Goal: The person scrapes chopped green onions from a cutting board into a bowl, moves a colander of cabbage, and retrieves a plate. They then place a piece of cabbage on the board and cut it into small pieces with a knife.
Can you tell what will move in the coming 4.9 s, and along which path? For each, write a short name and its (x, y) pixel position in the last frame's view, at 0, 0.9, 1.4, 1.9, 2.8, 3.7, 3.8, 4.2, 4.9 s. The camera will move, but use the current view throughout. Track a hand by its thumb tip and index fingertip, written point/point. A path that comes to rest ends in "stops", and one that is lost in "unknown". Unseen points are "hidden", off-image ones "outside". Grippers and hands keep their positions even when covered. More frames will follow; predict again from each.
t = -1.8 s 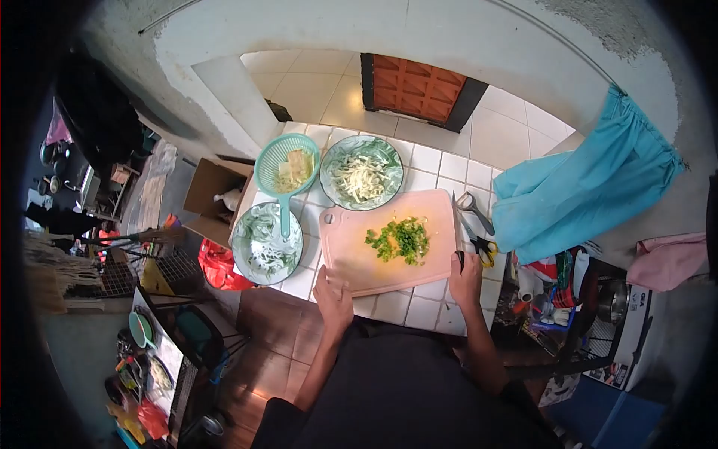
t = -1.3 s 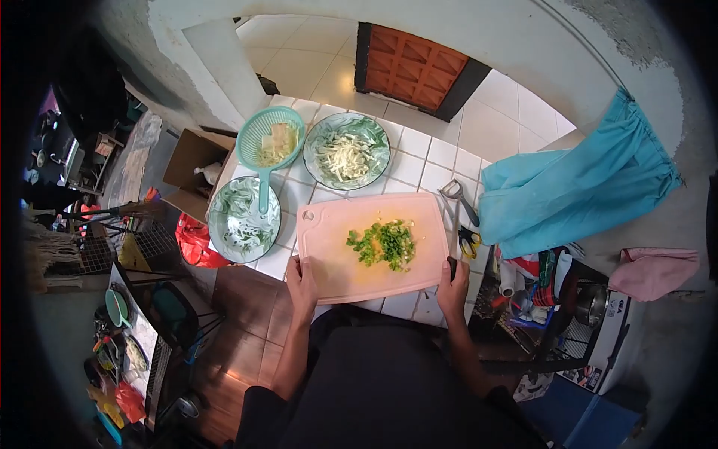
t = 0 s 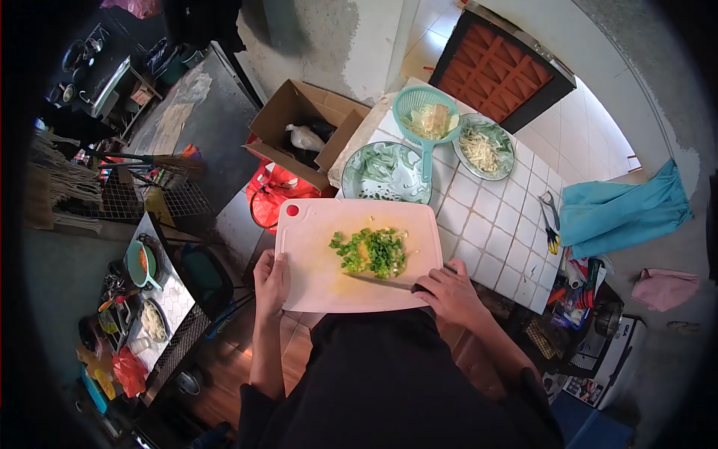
pink cutting board: (358, 255) (358, 256) (357, 254) (346, 257) (381, 255) (505, 256) (508, 252) (518, 244) (506, 243)
black-handled knife: (397, 285) (410, 191) (387, 217) (420, 257) (483, 260) (567, 309) (572, 304) (580, 289) (571, 275)
chopped green onions: (371, 251) (385, 192) (390, 186) stops
left hand: (281, 251)/(287, 255) (278, 248)/(283, 252) (277, 244)/(283, 250) (262, 250)/(268, 255) (288, 258)/(298, 259) (334, 180)/(334, 183) (333, 181)/(334, 184) (369, 181)/(362, 181) (423, 220)/(423, 208)
right hand: (418, 295)/(421, 285) (431, 205)/(434, 197) (410, 231)/(415, 224) (448, 263)/(448, 252) (467, 267)/(466, 254) (545, 312)/(539, 301) (550, 308)/(543, 295) (564, 293)/(556, 281) (560, 281)/(551, 272)

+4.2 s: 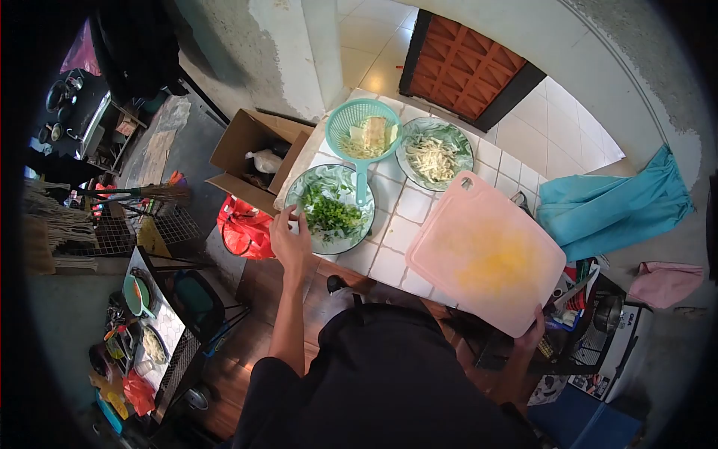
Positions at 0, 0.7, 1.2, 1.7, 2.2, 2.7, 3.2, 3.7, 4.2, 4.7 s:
pink cutting board: (487, 254) (480, 252) (482, 244) (485, 245) (483, 253) (474, 260) (468, 265) (469, 268) (468, 267) (459, 265)
black-handled knife: (559, 302) (551, 284) (560, 271) (561, 271) (556, 279) (555, 272) (547, 275) (548, 269) (548, 270) (539, 265)
left hand: (303, 212)/(298, 213) (369, 243)/(368, 230) (357, 230)/(353, 228) (391, 236)/(386, 236) (383, 229)/(381, 230) (387, 237)/(382, 237) (390, 235)/(382, 237) (386, 239)/(380, 240) (388, 236)/(384, 237) (382, 238)/(378, 237)
right hand: (539, 307)/(531, 293) (537, 292)/(528, 282) (538, 283)/(531, 272) (539, 283)/(532, 273) (538, 289)/(530, 279) (529, 290)/(524, 280) (522, 295)/(520, 283) (524, 292)/(522, 278) (523, 292)/(522, 280) (517, 287)/(513, 275)

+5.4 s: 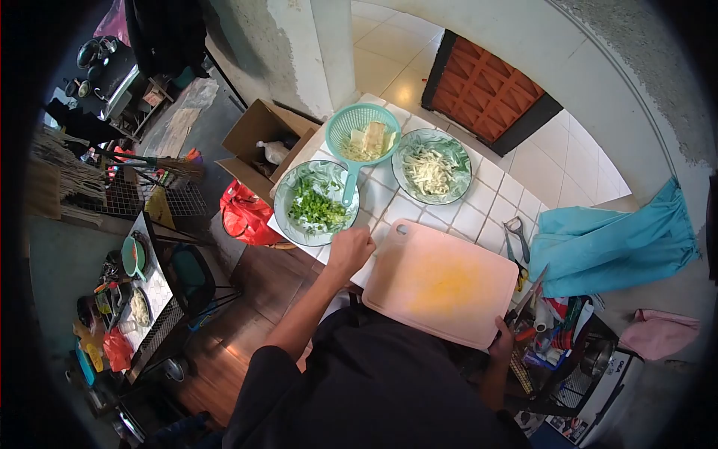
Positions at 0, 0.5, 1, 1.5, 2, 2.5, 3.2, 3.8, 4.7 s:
pink cutting board: (441, 283) (415, 276) (418, 290) stops
black-handled knife: (524, 301) (496, 295) (468, 281) (450, 267) (451, 273) (452, 280) stops
green leaf-patterned bowl: (316, 203) (316, 203) (310, 208) (322, 257) (392, 256) (400, 237) (387, 243) (384, 242) (383, 237)
chopped green onions: (316, 209) (317, 209) (310, 214) (321, 263) (377, 260) (400, 245) (387, 253) (384, 251) (383, 244)
left hand: (368, 239)/(363, 240) (279, 228)/(275, 232) (281, 237)/(286, 240) (279, 284)/(283, 285) (350, 274)/(353, 272) (364, 256)/(367, 256) (350, 265)/(353, 268) (348, 265)/(350, 266) (347, 260)/(348, 263)
right hand: (497, 318)/(497, 306) (481, 308)/(481, 308) (472, 302)/(477, 305) (466, 285)/(471, 276) (378, 253)/(379, 241) (407, 229)/(403, 222) (448, 160)/(446, 155) (401, 237)/(396, 228) (400, 232)/(394, 220)

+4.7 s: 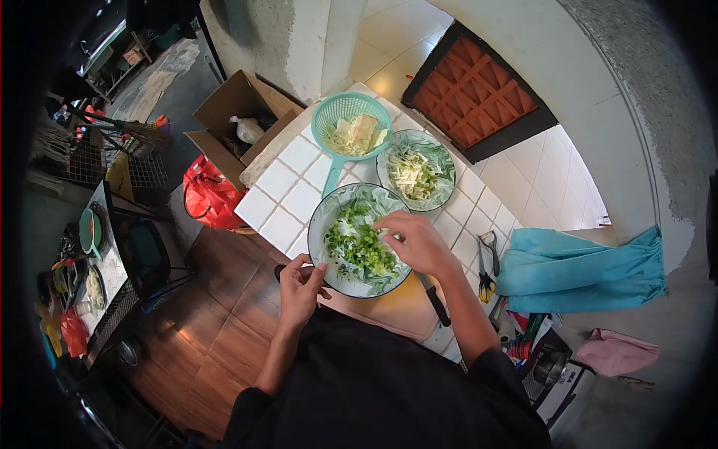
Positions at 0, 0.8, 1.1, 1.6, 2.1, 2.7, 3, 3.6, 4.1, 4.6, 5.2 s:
pink cutting board: (395, 310) (395, 310) (395, 310) (395, 310) (395, 310) (389, 283) stops
green leaf-patterned bowl: (361, 240) (371, 238) (371, 242) (361, 248) (342, 254) (293, 267) (318, 297) (393, 289) (437, 280) (434, 215) (345, 125)
chopped green onions: (360, 247) (368, 245) (368, 247) (358, 255) (338, 261) (289, 272) (312, 299) (386, 290) (430, 283) (426, 217) (342, 128)
teal colander of cabbage: (351, 127) (351, 127) (351, 127) (351, 127) (351, 127) (351, 127) (351, 127) (351, 127) (351, 132) (297, 177) (274, 199)
long pale cabbage piece: (362, 131) (362, 131) (362, 131) (362, 131) (362, 131) (362, 131) (362, 131) (362, 131) (360, 135) (307, 180) (286, 204)
left hand: (324, 263)/(324, 266) (333, 261)/(333, 266) (333, 265)/(334, 270) (322, 272)/(323, 275) (300, 278)/(300, 277) (250, 278)/(244, 282) (272, 289)/(268, 289) (306, 217)/(301, 202) (313, 184)/(318, 188) (251, 239)/(260, 243) (225, 260)/(235, 257)
right hand: (384, 239)/(379, 226) (395, 244)/(391, 235) (436, 184)/(435, 177) (443, 168)/(440, 160) (448, 170)/(448, 163) (382, 320)/(381, 326) (358, 341)/(347, 326) (412, 330)/(416, 315) (458, 313)/(459, 301) (459, 250)/(456, 241) (361, 156)/(367, 148)

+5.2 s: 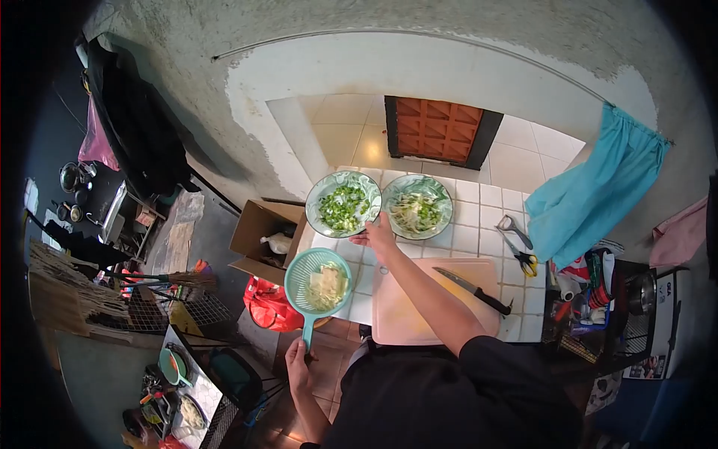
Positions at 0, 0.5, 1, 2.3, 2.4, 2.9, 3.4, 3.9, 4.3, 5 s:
teal colander of cabbage: (319, 282) (318, 274) (323, 261) stops
long pale cabbage piece: (330, 282) (330, 275) hidden (307, 265) (307, 265) (319, 265) (320, 264) (313, 262) (324, 263) (438, 293)
left hand: (300, 341)/(308, 337) (289, 326)/(299, 326) (278, 305)/(279, 304) (302, 271)/(290, 262) (307, 271)/(293, 262) (314, 265)/(305, 248) (355, 280)/(347, 274) (308, 255)/(312, 260) (291, 254)/(304, 249) (429, 295)/(428, 281)
right hand: (366, 220)/(368, 213) (367, 224)/(372, 222) (487, 299)/(494, 296) (482, 302)/(485, 296) (481, 302)/(485, 296) (479, 303)/(484, 297) (476, 303)/(482, 299) (476, 303)/(483, 299) (477, 304)/(483, 299) (488, 298)/(488, 296)

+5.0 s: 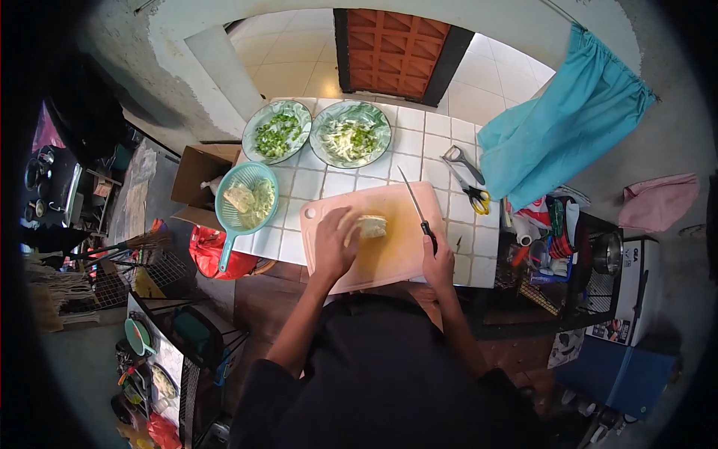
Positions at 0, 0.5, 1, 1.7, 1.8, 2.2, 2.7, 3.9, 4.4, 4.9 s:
black-handled knife: (420, 213) (410, 236) (405, 244) (408, 229) (411, 228) (403, 227) hidden (333, 301) hidden hidden
teal colander of cabbage: (247, 198) (247, 198) (247, 198) (247, 198) (247, 198) (247, 198) (247, 198) (201, 243) (160, 339) (162, 372)
long pale cabbage piece: (369, 227) (381, 229) (381, 227) (368, 244) (368, 244) (368, 244) (368, 244) (368, 244) (368, 244) hidden
short pale cabbage chunk: (239, 198) (239, 198) (239, 198) (239, 198) (239, 198) (236, 201) (365, 215) (337, 234) (337, 234) hidden
left hand: (358, 230)/(357, 213) (384, 233)/(384, 221) (379, 230)/(378, 220) (276, 202)/(270, 190) (258, 199)/(247, 183) (244, 207)/(222, 179) (362, 241)/(347, 206) (216, 301)/(227, 303) (186, 363)/(187, 358) (175, 385)/(181, 379)
right hand: (429, 235)/(430, 233) (421, 265)/(411, 272) (409, 271)/(403, 273) (413, 259)/(418, 256) (413, 257)/(420, 253) (410, 256)/(420, 249) (360, 229)/(374, 210) (235, 283)/(234, 287) (177, 352)/(180, 356) (171, 375)/(176, 377)

